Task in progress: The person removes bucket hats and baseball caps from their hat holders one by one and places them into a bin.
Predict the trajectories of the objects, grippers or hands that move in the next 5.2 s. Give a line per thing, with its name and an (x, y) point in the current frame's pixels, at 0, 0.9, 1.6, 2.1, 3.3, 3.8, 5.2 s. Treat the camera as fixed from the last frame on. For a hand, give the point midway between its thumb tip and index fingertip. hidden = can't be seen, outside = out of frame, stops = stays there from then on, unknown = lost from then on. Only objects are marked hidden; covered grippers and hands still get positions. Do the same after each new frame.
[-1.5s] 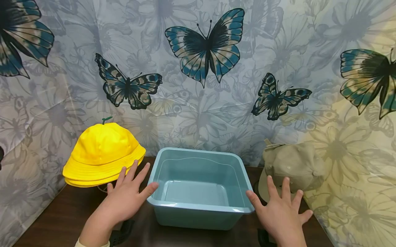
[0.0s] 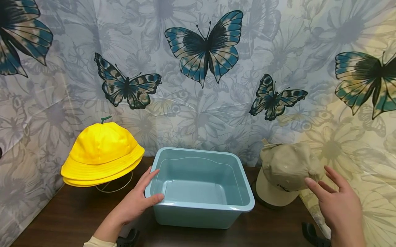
beige baseball cap: (288, 172) (288, 172) (284, 172) (285, 173) (306, 165) (297, 162) (218, 161)
right hand: (325, 170) (315, 166) (313, 167) (320, 162) (344, 143) (330, 134) (234, 128)

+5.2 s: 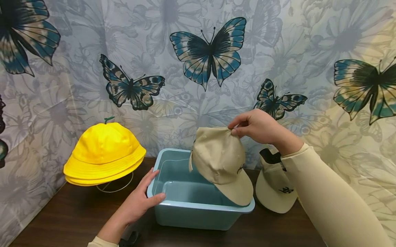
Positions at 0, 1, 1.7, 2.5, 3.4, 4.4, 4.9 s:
beige baseball cap: (221, 162) (203, 173) (202, 181) (189, 190) stops
right hand: (237, 130) (217, 149) (217, 166) (204, 171) (224, 162) (320, 164) (317, 163)

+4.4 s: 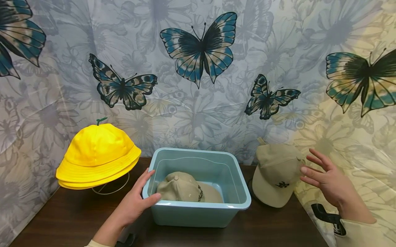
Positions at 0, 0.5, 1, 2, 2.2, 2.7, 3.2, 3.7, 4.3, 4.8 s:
beige baseball cap: (278, 173) (278, 173) (278, 173) (278, 173) (280, 173) (284, 169) (288, 162) (285, 156) (250, 154) (231, 154)
right hand: (313, 158) (311, 157) (301, 157) (305, 158) (307, 156) (316, 148) (322, 139) (318, 130) (290, 125) (264, 123)

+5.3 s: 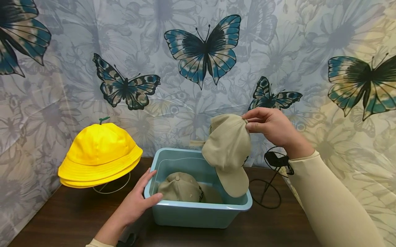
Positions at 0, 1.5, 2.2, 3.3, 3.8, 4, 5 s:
beige baseball cap: (228, 151) (212, 162) (187, 177) (187, 186) stops
right hand: (251, 121) (231, 136) (201, 155) (192, 173) (198, 173) (199, 174) (239, 179)

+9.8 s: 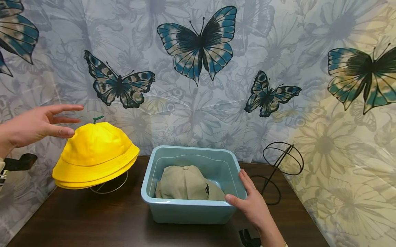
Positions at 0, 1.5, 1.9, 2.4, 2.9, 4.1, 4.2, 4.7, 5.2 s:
yellow bucket hat with green sprout: (96, 152) (96, 152) (96, 152) (95, 152) (95, 153) (92, 136) (91, 133) (96, 121) (108, 113)
left hand: (85, 120) (102, 126) (103, 127) (102, 129) (101, 130) (84, 109) (82, 106) (87, 91) (99, 81)

